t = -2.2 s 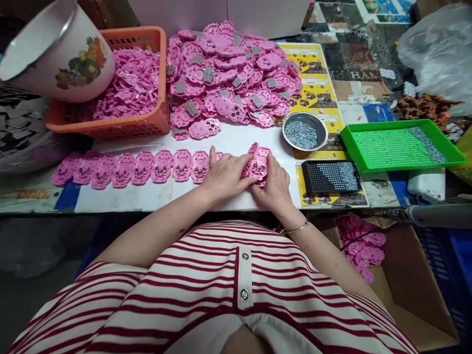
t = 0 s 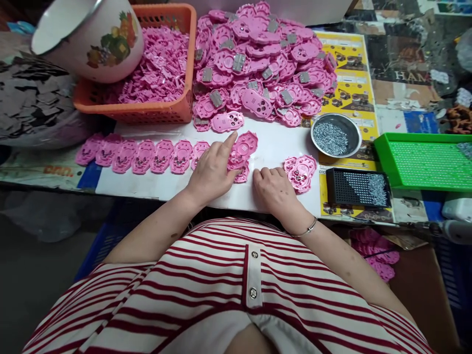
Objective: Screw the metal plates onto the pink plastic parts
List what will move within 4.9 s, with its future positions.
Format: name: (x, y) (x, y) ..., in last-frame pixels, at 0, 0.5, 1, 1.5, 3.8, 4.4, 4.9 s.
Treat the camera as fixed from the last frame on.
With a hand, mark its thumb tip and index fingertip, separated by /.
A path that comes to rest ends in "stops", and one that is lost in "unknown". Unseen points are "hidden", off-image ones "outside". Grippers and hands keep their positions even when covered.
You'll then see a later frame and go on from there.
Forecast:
pink plastic shell: (243, 148) (243, 151) (254, 155) (251, 157) outside hidden hidden
left hand: (235, 166)/(236, 130) (234, 168)/(235, 134) (241, 172)/(249, 139) (240, 171)/(246, 135) unknown
right hand: (261, 179)/(257, 179) (261, 178)/(256, 179) (254, 164)/(246, 164) (277, 156)/(270, 152) outside unknown

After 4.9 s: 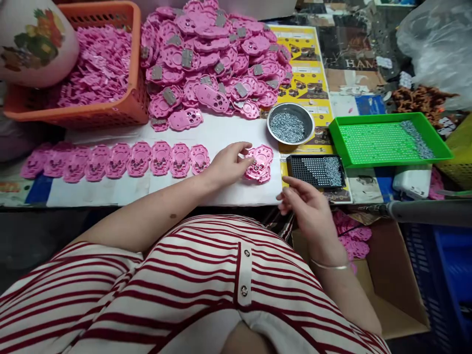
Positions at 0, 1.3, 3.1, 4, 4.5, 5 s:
pink plastic shell: (259, 163) (227, 158) (221, 163) hidden hidden hidden
pink plastic shell: hidden (252, 163) hidden (236, 165) (234, 162) (234, 162)
left hand: (252, 158)/(251, 145) (220, 165)/(221, 152) (232, 175)/(229, 139) (244, 180)/(244, 144) stops
right hand: (285, 190)/(283, 180) (255, 171)/(260, 157) unknown

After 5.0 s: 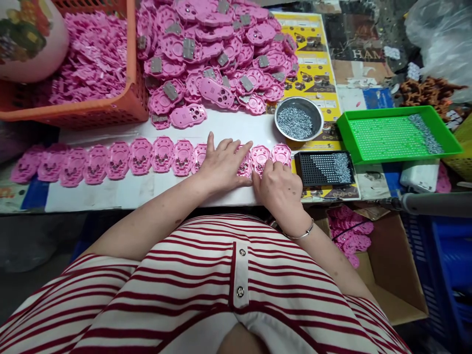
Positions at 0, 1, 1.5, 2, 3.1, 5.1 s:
left hand: (252, 177)/(250, 142) (221, 183)/(213, 144) (215, 180)/(202, 148) (203, 184)/(190, 162) (148, 160)/(132, 144) unknown
right hand: (255, 171)/(267, 170) (262, 192)/(267, 187) (278, 185)/(284, 181) (278, 187)/(283, 178) (278, 163)/(285, 168) (213, 178)/(225, 181)

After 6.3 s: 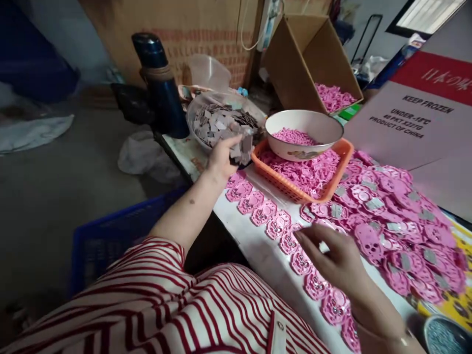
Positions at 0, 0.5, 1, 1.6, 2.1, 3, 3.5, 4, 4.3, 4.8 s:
bunch of gray metal plates: (240, 146) (223, 196) (217, 205) (211, 198) (205, 193) (205, 196) (202, 197) (202, 197) (203, 196) (203, 202)
small gray metal plate: hidden hidden (227, 197) (220, 193) (217, 164) stops
small gray metal plate: hidden hidden hidden hidden hidden (213, 186) (214, 185) (230, 176) (225, 176) (225, 178)
small gray metal plate: hidden hidden hidden hidden hidden hidden hidden (213, 187) (215, 186) (217, 195)
left hand: (240, 135)/(239, 122) (229, 187)/(223, 172) (224, 193)/(224, 185) (219, 187)/(215, 179) (212, 183)/(208, 177) (212, 185)/(210, 181) (211, 187)/(208, 181) (210, 185)/(205, 182) (211, 185)/(206, 182) (213, 188)/(212, 186)
right hand: (292, 234)/(295, 238) (229, 190)/(236, 196) (237, 205)/(227, 204) (221, 184)/(226, 191) (224, 164)/(223, 165) (206, 178)/(217, 186) (209, 180)/(220, 187) (229, 176)/(231, 179) (224, 175)/(225, 178) (224, 189)/(219, 188)

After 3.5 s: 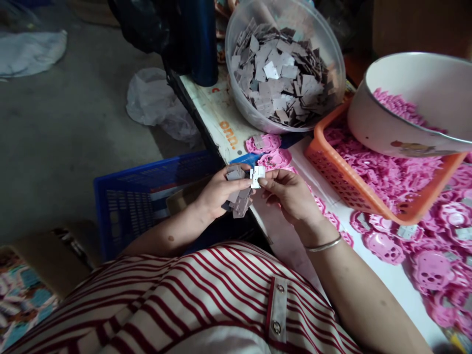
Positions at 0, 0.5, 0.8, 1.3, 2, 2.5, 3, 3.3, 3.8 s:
bunch of gray metal plates: (239, 191) (238, 189) (239, 188) (240, 198) (246, 204) (248, 200) (253, 233) (260, 235) (260, 234)
small gray metal plate: (257, 177) (273, 161) (268, 162) stops
small gray metal plate: hidden (251, 174) (253, 174) (256, 188) (282, 178) (275, 180) (273, 184) stops
small gray metal plate: hidden hidden hidden hidden hidden hidden hidden (281, 220) (292, 224)
left hand: (255, 181)/(247, 168) (252, 177)/(242, 167) (254, 176)/(242, 167) (258, 183)/(251, 175) (264, 193)/(251, 182) (263, 186)/(256, 178) (281, 233)/(275, 217) (289, 240)/(278, 223) (286, 219)/(276, 215)
right hand: (257, 176)/(263, 180) (274, 164)/(275, 166) (269, 162)/(267, 164) (270, 185)/(262, 181) (284, 179)/(283, 183) (279, 183)/(277, 193) (265, 214)/(259, 203) (281, 221)/(283, 217) (298, 231)/(296, 227)

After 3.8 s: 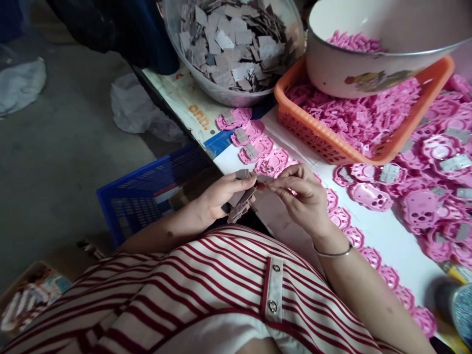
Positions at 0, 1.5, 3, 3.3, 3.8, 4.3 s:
bunch of gray metal plates: (241, 198) (242, 194) (253, 213) (255, 209) (252, 207) (254, 195)
small gray metal plate: (264, 179) (265, 169) stops
small gray metal plate: hidden hidden (278, 197) (283, 197) (286, 185) (284, 183)
left hand: (262, 178)/(256, 179) (262, 175)/(253, 174) (275, 187)/(271, 190) (279, 196)/(272, 189) (278, 191)/(268, 185) (273, 176)/(265, 171)
right hand: (272, 185)/(270, 182) (274, 165)/(274, 171) (286, 199)/(286, 198) (291, 204)/(289, 195) (289, 184)/(289, 186) (265, 204)/(267, 213)

